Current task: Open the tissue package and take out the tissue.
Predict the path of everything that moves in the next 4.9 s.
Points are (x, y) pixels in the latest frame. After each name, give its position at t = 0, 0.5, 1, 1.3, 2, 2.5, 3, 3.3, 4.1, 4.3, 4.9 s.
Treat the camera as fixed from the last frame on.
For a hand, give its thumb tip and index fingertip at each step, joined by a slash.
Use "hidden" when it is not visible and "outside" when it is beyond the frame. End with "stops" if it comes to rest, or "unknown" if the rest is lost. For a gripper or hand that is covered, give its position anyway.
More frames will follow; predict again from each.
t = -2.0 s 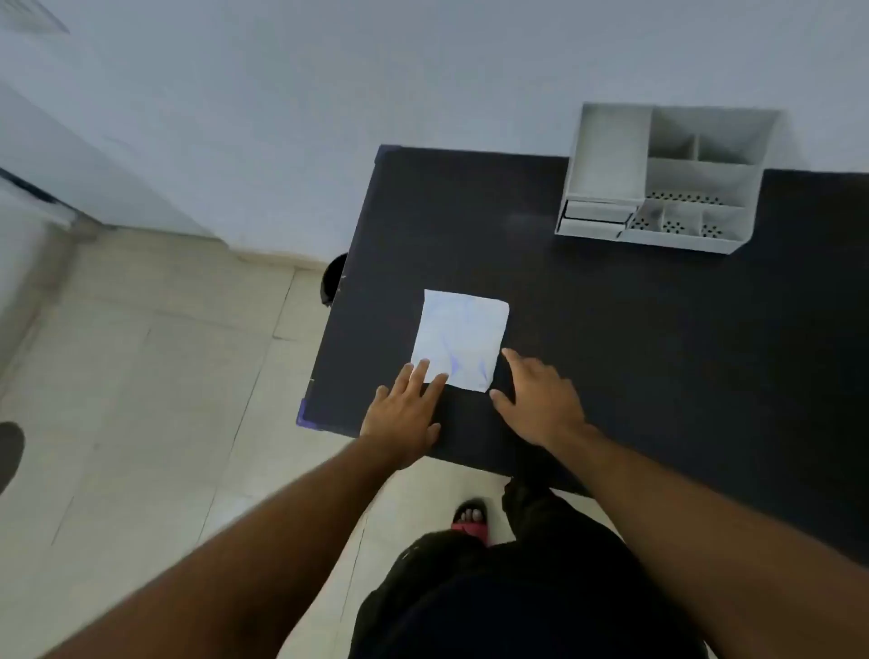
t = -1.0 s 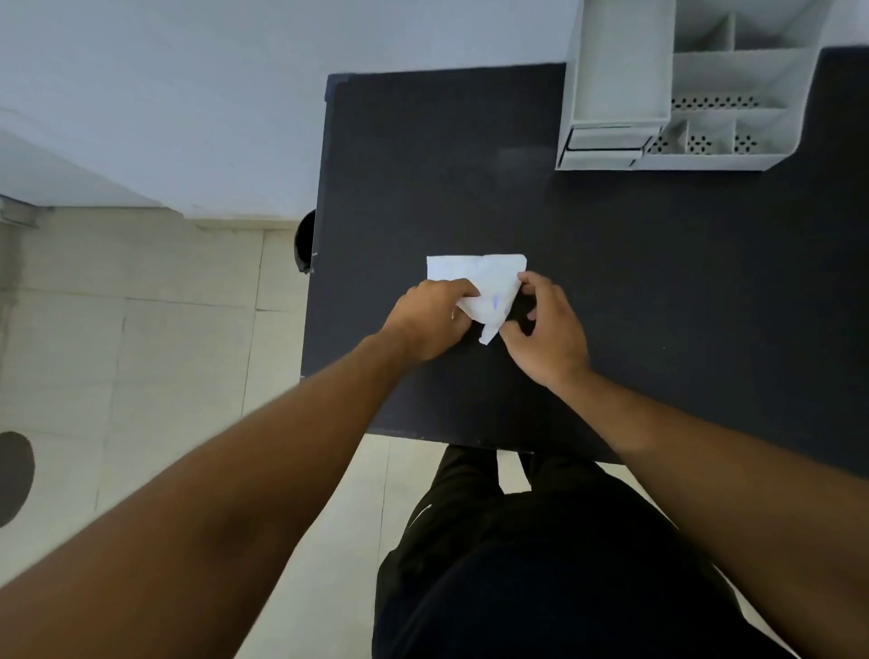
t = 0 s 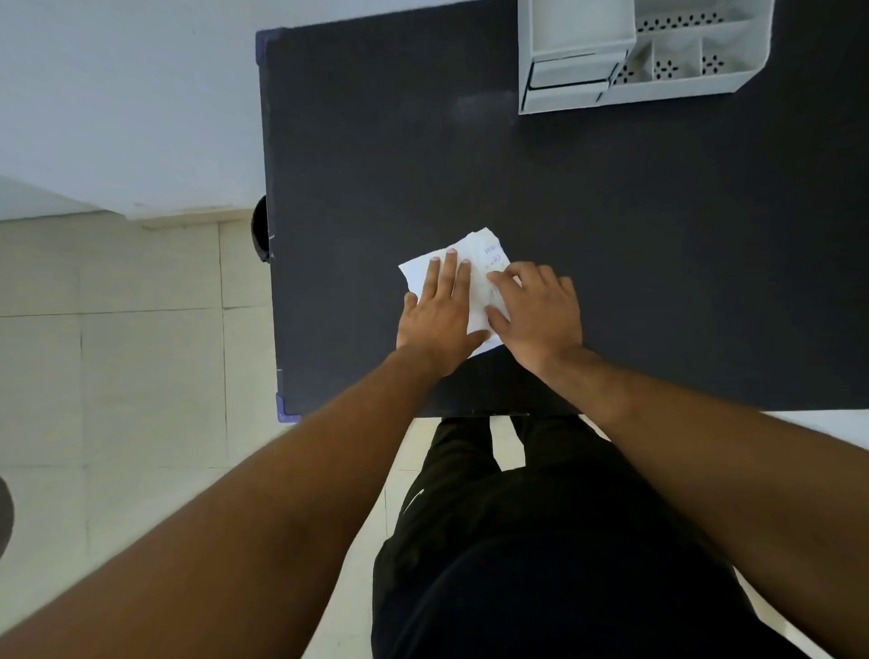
white tissue package with blue print: (468, 285) (466, 285) (467, 283) (465, 283) (464, 277) (472, 279) (460, 269) (451, 269) (452, 265) (459, 255) (447, 253)
left hand: (487, 327)/(457, 262) (487, 327)/(450, 257) (484, 322)/(450, 253) (485, 323)/(450, 253) (475, 321)/(449, 242) (474, 330)/(444, 243) (515, 314)/(480, 245) (482, 313)/(460, 245) (399, 227)/(382, 225) (389, 224)/(388, 229) (376, 276)/(374, 292)
right hand: (490, 307)/(497, 273) (499, 279)/(505, 283) (497, 287)/(497, 269) (506, 305)/(502, 290) (497, 270)/(497, 261) (521, 254)/(519, 257) (523, 249)/(512, 252) (527, 253)/(519, 257) (523, 230)/(517, 229) (517, 204)/(514, 210) (519, 302)/(513, 289)

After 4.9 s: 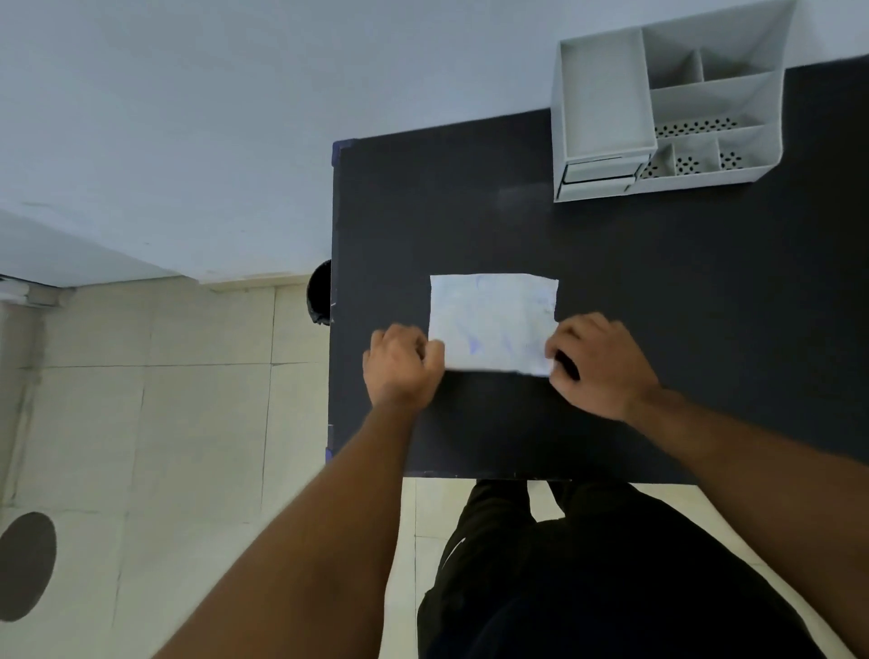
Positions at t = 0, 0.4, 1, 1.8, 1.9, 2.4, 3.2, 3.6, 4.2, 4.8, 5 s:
white tissue package with blue print: (493, 323) (492, 331) (514, 315) (517, 319) (511, 323) (475, 343) (474, 326) stops
white wad of tissue: hidden hidden hidden hidden hidden hidden hidden hidden (542, 315) (546, 335) (543, 319)
left hand: (427, 342)/(425, 356) (442, 325)/(432, 332) (466, 290)/(464, 303) (499, 282)/(491, 297) (487, 285)/(479, 302) (412, 328)/(404, 319) (519, 355)/(481, 291) (513, 370)/(486, 293) (506, 373)/(488, 293) (506, 386)/(488, 294) (508, 382)/(488, 290)
right hand: (559, 368)/(554, 356) (563, 325)/(570, 309) (570, 325)/(577, 341) (561, 338)/(569, 349) (562, 341)/(570, 356) (541, 351)/(548, 367) (534, 309)/(540, 303) (538, 304)/(537, 307) (541, 307)/(542, 306) (544, 317)/(551, 321) (559, 301)/(560, 295)

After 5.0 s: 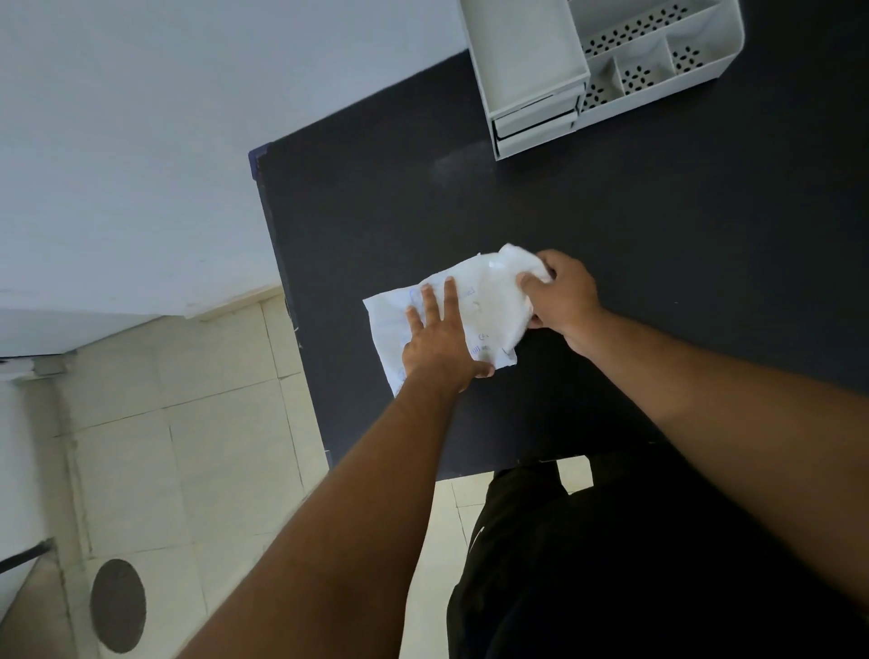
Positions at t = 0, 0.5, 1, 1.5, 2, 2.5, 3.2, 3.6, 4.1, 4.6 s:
white wad of tissue: (511, 296) (511, 295) (511, 306) (514, 303) (508, 309) (519, 307) (524, 300) (530, 303) (540, 302) (544, 294)
left hand: (490, 370)/(446, 279) (493, 364)/(446, 274) (494, 365)/(448, 279) (495, 368)/(445, 278) (496, 368)/(446, 280) (494, 371)/(458, 271) stops
right hand: (522, 274)/(523, 266) (519, 283)/(524, 266) (515, 328)/(529, 273) (512, 338)/(526, 277) (510, 342)/(520, 270) (511, 302)/(517, 284) (520, 282)/(528, 267) (533, 319)/(535, 265) (539, 313)/(554, 266) (547, 317)/(565, 264)

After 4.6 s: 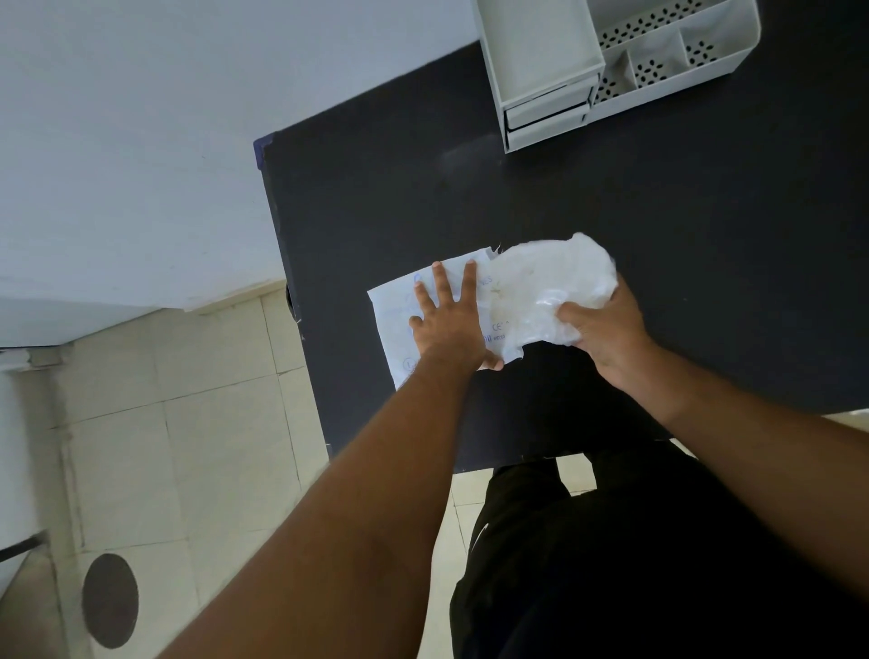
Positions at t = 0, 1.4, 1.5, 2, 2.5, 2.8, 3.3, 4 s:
white tissue package with blue print: (441, 317) (440, 316) (440, 316) (445, 322) (443, 323) (440, 327) (430, 324) (443, 337)
white wad of tissue: (553, 288) (543, 273) (542, 274) (544, 276) (542, 278) (536, 281) (525, 280) (527, 278)
left hand: (501, 366)/(466, 262) (506, 286)/(499, 293) (505, 287)/(498, 294) (506, 294)/(499, 297) (512, 301)/(502, 298) (507, 303)/(495, 301) (494, 297)/(482, 294) (494, 293)/(484, 292)
right hand: (555, 312)/(574, 258) (547, 292)/(562, 245) (550, 290)/(568, 248) (549, 294)/(574, 255) (545, 292)/(573, 258) (540, 296)/(566, 263) (527, 296)/(552, 257) (514, 268)/(543, 256)

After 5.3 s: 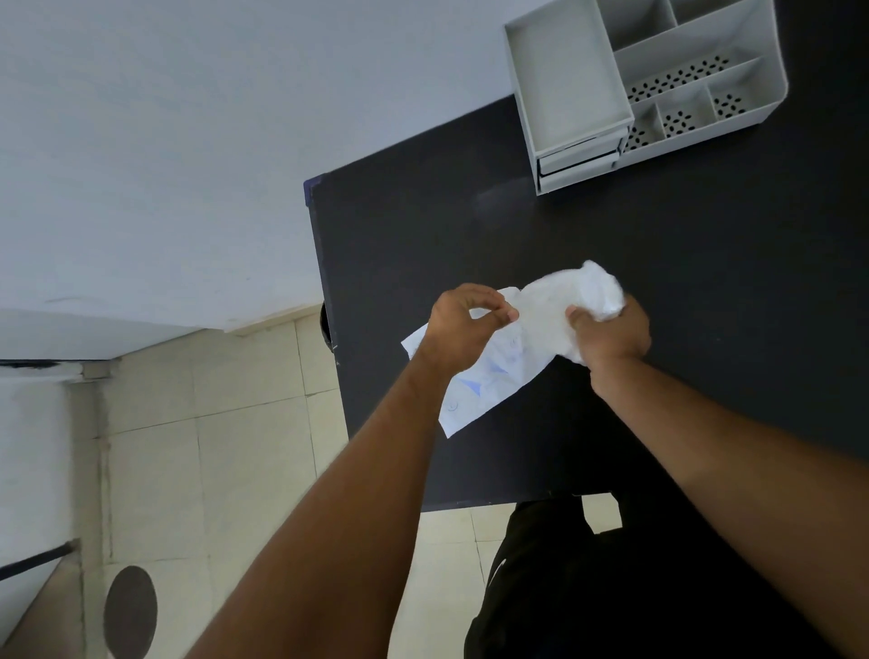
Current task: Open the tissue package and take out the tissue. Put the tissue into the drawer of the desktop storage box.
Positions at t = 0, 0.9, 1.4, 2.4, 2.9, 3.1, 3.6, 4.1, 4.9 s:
white tissue package with blue print: (477, 364) (484, 362) (488, 375) (495, 372) stops
white wad of tissue: (566, 311) (585, 299) (581, 307) (632, 199) (535, 182) (467, 185) (487, 130) (450, 227) (473, 245)
left hand: (512, 312)/(511, 314) (499, 312)/(504, 304) (532, 337)/(513, 286) (547, 224)/(543, 237) (520, 189)/(509, 191) (462, 185)/(447, 181) (442, 151)/(482, 172) (448, 218)/(470, 229) (477, 234)/(499, 238)
right hand: (572, 304)/(601, 288) (593, 291)/(619, 270) (589, 300)/(615, 280) (639, 195)/(693, 148) (580, 178)/(575, 167) (543, 189)/(531, 198) (514, 167)/(509, 122) (489, 303)/(466, 213) (488, 254)/(474, 227)

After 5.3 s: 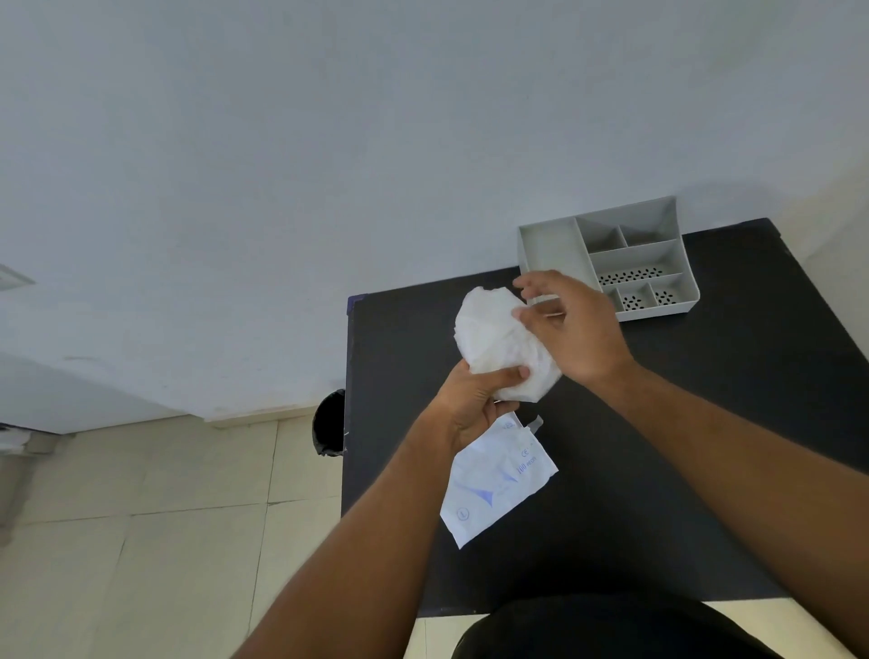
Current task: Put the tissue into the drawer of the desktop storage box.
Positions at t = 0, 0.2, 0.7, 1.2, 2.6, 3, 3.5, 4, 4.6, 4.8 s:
white wad of tissue: (504, 342) (496, 341) (513, 363) (509, 348) (508, 348) (525, 355) (546, 359) (574, 351) (575, 341) (573, 338)
small gray plastic drawer: (574, 307) (574, 307) (574, 307) (574, 307) (579, 343) (580, 345) (571, 324) stops
left hand: (530, 371)/(515, 348) (517, 363)/(497, 350) (524, 387)/(502, 370) (514, 371)/(496, 357) (515, 360)/(496, 351) (530, 368)/(512, 360) (553, 371)/(534, 365) (576, 360)/(533, 357) (586, 357)/(543, 330) (579, 349)/(535, 317)
right hand: (515, 310)/(518, 280) (518, 326)/(548, 279) (537, 357)/(534, 332) (537, 350)/(545, 326) (583, 378)/(581, 382) (588, 391)/(581, 392) (610, 350)/(575, 369) (597, 364)/(602, 335) (599, 350)/(595, 326) (593, 341)/(590, 321)

